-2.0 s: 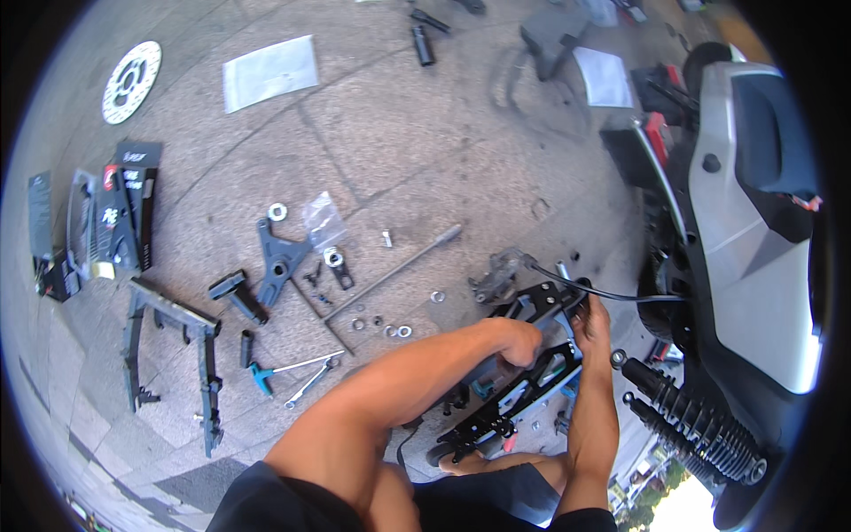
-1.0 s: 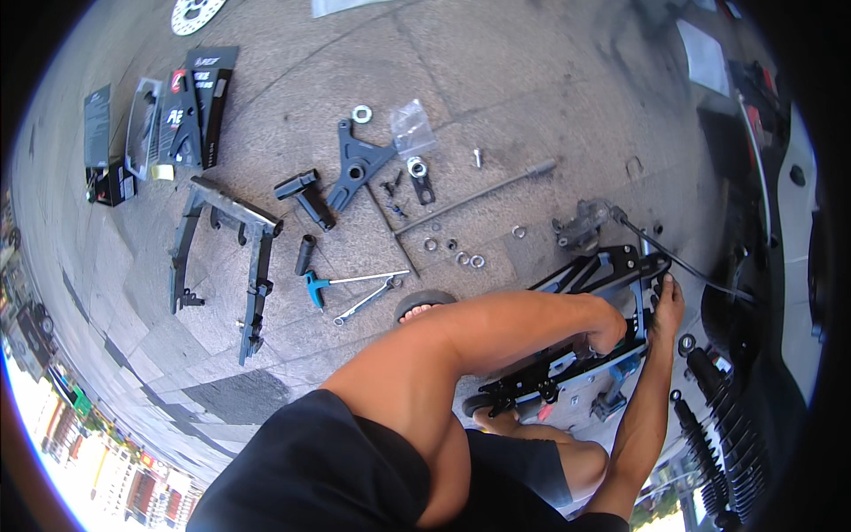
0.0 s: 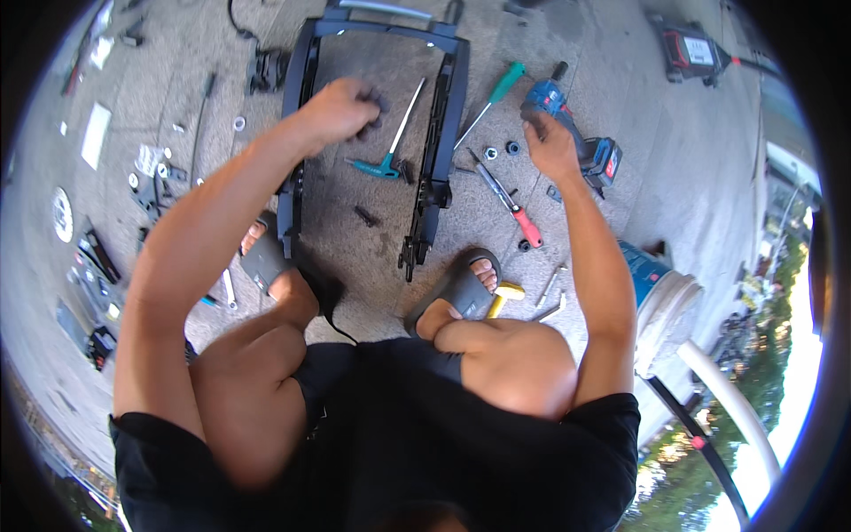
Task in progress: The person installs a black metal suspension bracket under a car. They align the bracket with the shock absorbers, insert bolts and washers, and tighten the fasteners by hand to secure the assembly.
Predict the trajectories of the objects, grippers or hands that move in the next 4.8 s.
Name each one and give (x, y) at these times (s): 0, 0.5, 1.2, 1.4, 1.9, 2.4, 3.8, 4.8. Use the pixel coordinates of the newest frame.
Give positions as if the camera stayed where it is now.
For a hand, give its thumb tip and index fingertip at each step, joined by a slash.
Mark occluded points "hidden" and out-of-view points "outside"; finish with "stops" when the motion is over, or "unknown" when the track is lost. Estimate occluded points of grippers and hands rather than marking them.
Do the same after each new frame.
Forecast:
black metal swingarm bracket: (376, 126) (376, 126) (376, 126) (376, 126) (376, 126) (371, 111) (389, 107) (387, 110)
small flanged metal bushing: hidden (482, 154) (410, 7) (398, 4) outside outside outside outside
small dark metal bushing: (374, 101) (375, 124) (340, 67) (359, 73) (317, 26) (321, 7) hidden hidden
left hand: (374, 112)/(383, 110) (376, 147)/(380, 148) (339, 63)/(349, 58) (356, 67)/(367, 63) (311, 28)/(323, 19) (315, 3)/outside outside outside
right hand: (525, 128)/(529, 122) (480, 164)/(493, 147) (389, 6)/outside outside outside (347, 2)/outside outside outside

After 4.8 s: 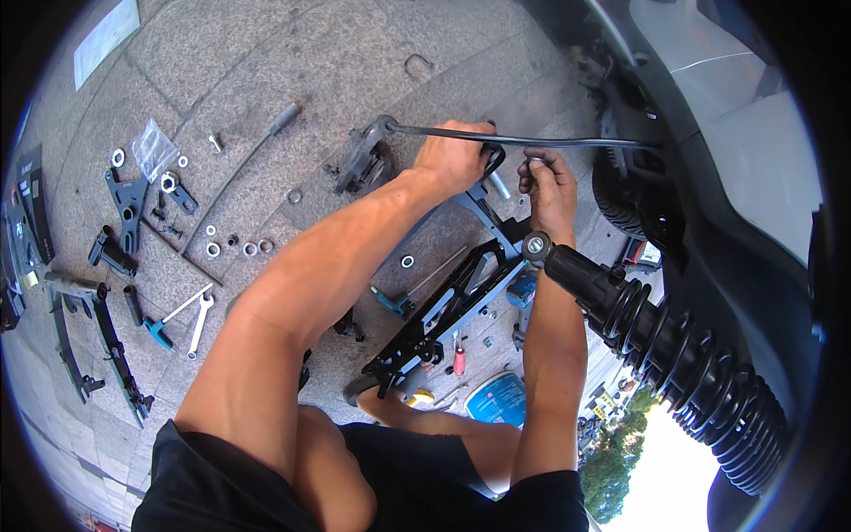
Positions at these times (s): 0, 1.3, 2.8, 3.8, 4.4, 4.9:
small flanged metal bushing: (533, 164) (510, 163) (496, 150) hidden (500, 154) (498, 157)
right hand: (533, 161)/(526, 151) (517, 163)/(508, 156) (499, 150)/(494, 140) (502, 151)/(497, 133) (509, 145)/(508, 137) (503, 175)/(510, 157)

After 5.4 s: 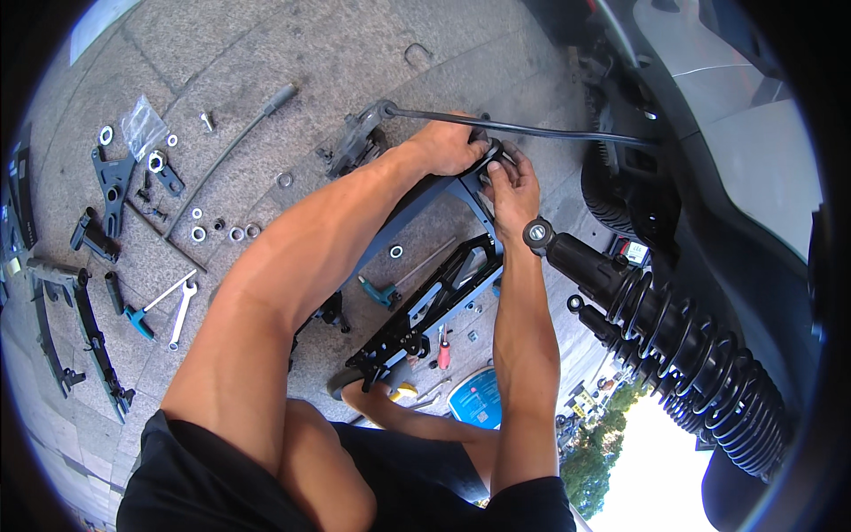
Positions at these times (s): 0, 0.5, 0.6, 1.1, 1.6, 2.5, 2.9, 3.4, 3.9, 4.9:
black metal swingarm bracket: (412, 253) (412, 254) (412, 254) (411, 255) (410, 257) (412, 262) (411, 261) (390, 256) (390, 252) (398, 252)
left hand: (483, 147)/(476, 139) (483, 146)/(476, 140) (483, 147)/(477, 142) (480, 148)/(480, 135) (479, 175)/(483, 140) (480, 178)/(480, 142) (485, 169)/(471, 148) (473, 140)/(455, 117) (459, 124)/(439, 105) (431, 111)/(430, 83)
right hand: (490, 160)/(503, 142) (490, 161)/(502, 143) (490, 161)/(502, 143) (490, 161)/(502, 143) (490, 162)/(502, 143) (501, 202)/(511, 181) (495, 280)/(499, 275) (470, 251)/(484, 244) (481, 235)/(503, 221) (485, 221)/(506, 204)

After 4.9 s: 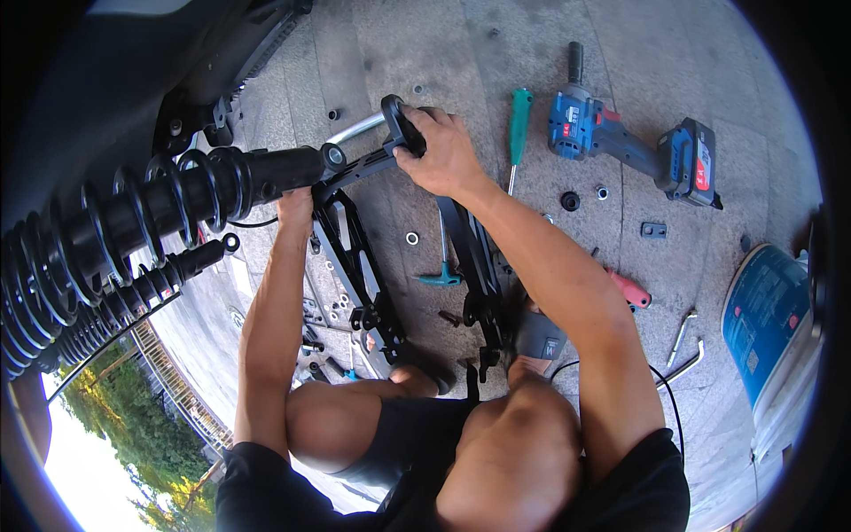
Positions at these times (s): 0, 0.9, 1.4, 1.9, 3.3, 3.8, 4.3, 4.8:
left hand: (313, 169)/(302, 160) (310, 170)/(310, 164) (323, 152)/(323, 149) (318, 155)/(323, 146) (308, 165)/(311, 156) (324, 165)/(327, 156) (325, 160)/(325, 149) (328, 160)/(326, 148)
right hand: (402, 152)/(411, 109) (394, 141)/(407, 107) (388, 122)/(405, 104) (388, 106)/(409, 107) (389, 113)/(406, 117) (428, 110)/(456, 100) (466, 234)/(503, 184) (473, 235)/(499, 184)

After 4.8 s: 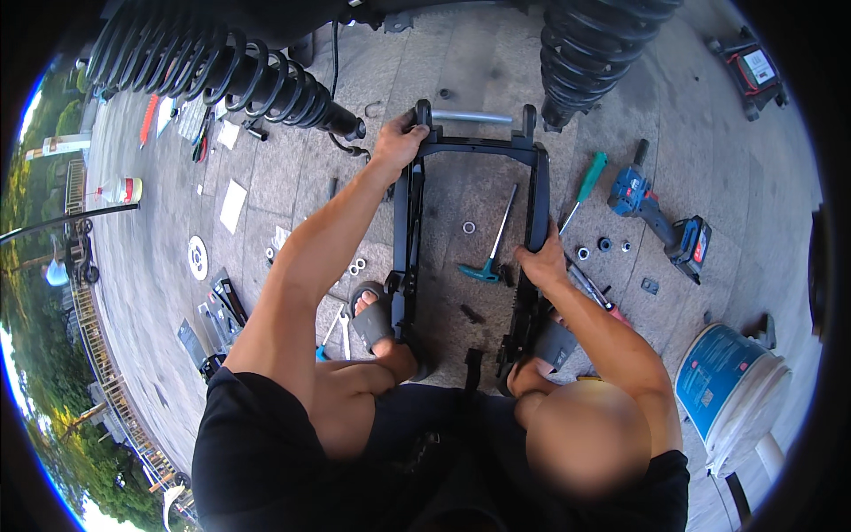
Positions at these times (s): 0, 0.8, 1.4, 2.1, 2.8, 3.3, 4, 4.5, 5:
black metal swingarm bracket: (472, 239) (472, 242) (486, 238) (487, 244) (487, 244) (490, 244) (494, 236) stops
left hand: (425, 127)/(421, 117) (437, 124)/(425, 117) (448, 126)/(442, 115) (446, 122)/(431, 120) (445, 124)/(437, 111) (449, 122)/(434, 108) (451, 122)/(441, 105) (451, 124)/(443, 106) (451, 125)/(436, 113)
right hand: (518, 245)/(549, 214) (528, 249)/(552, 225) (548, 251)/(556, 235) (550, 252)/(557, 240) (546, 251)/(560, 237) (551, 248)/(566, 234) (556, 249)/(562, 245) stops

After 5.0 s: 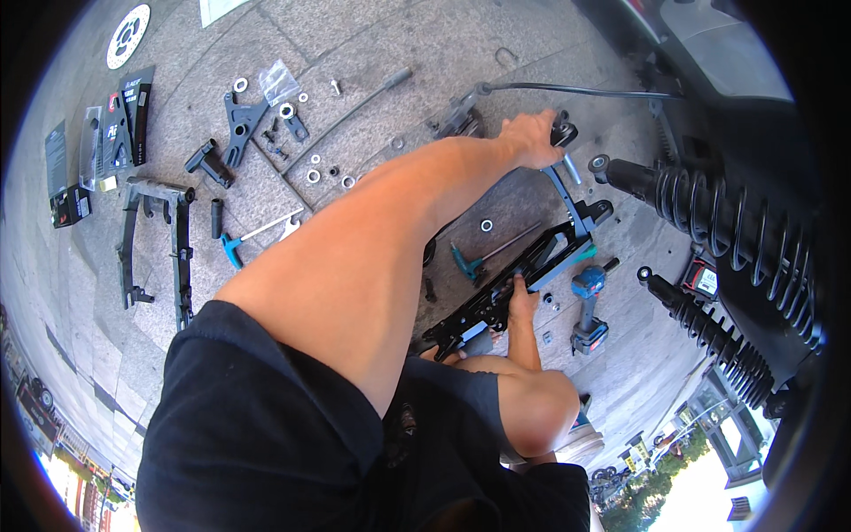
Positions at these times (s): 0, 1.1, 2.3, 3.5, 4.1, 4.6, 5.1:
black metal swingarm bracket: (495, 242) (482, 241) (480, 232) stops
small flanged metal bushing: hidden hidden (572, 157) (590, 170) (596, 176) (594, 172) (557, 174)
small dark metal bushing: hidden hidden (389, 43) (433, 27) (367, 88) (379, 124) (419, 158)
left hand: (561, 155)/(549, 123) (555, 129)/(535, 92) (413, 43)/(402, 42) (440, 39)/(426, 29) (362, 103)/(365, 91) (374, 131)/(383, 116) (426, 173)/(418, 161)
right hand: (516, 274)/(516, 276) (535, 272)/(563, 271) (565, 147)/(563, 141) (590, 163)/(589, 156) (593, 171)/(594, 161) (589, 168)/(593, 158) (551, 177)/(551, 162)

